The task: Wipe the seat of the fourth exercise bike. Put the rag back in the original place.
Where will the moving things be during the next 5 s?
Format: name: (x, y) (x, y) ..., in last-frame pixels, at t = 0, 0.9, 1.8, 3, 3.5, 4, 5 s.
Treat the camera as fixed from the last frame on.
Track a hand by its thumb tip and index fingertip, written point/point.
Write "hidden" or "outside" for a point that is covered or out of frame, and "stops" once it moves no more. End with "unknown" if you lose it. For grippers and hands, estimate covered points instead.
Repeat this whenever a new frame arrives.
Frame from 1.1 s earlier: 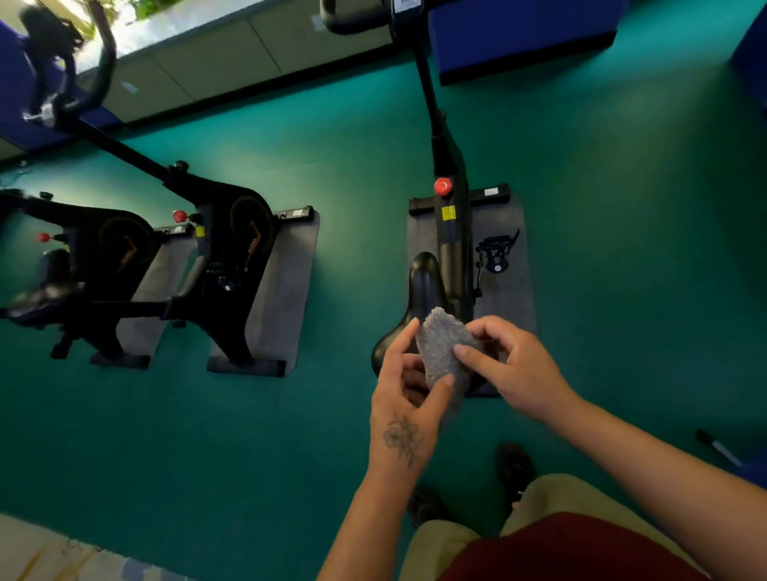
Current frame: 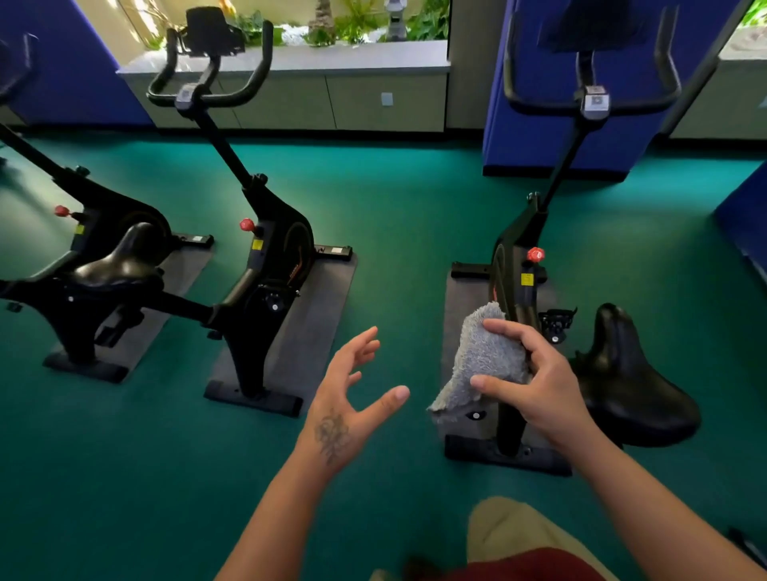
grey cleaning rag: (483, 359) (405, 193) (398, 78) outside outside outside outside
left hand: (404, 391)/(375, 333) (353, 185)/(336, 151) (361, 69)/(359, 55) outside outside outside (405, 1)/outside
right hand: (472, 384)/(486, 330) (397, 208)/(407, 175) (391, 88)/(401, 65) (416, 7)/outside outside outside (414, 1)/outside

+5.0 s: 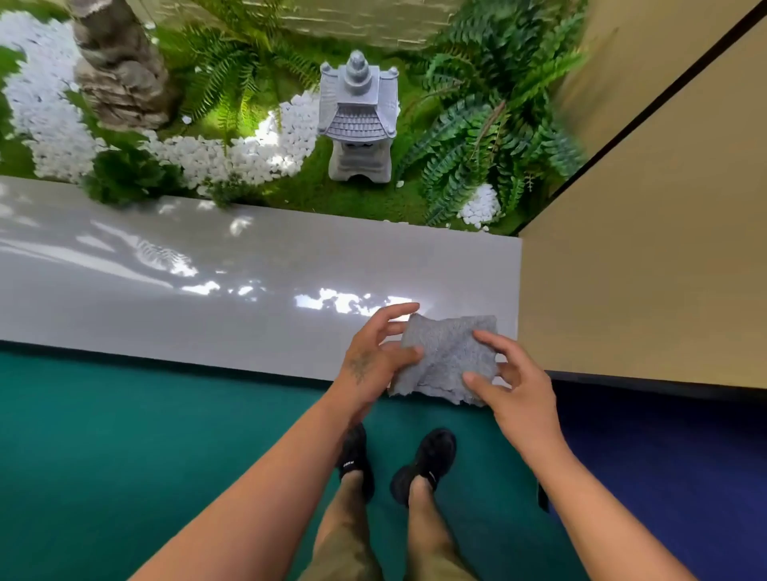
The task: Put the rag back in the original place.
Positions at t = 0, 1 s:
grey cleaning rag: (443, 357) (422, 345)
right hand: (465, 376)/(476, 335) (433, 354)/(430, 329)

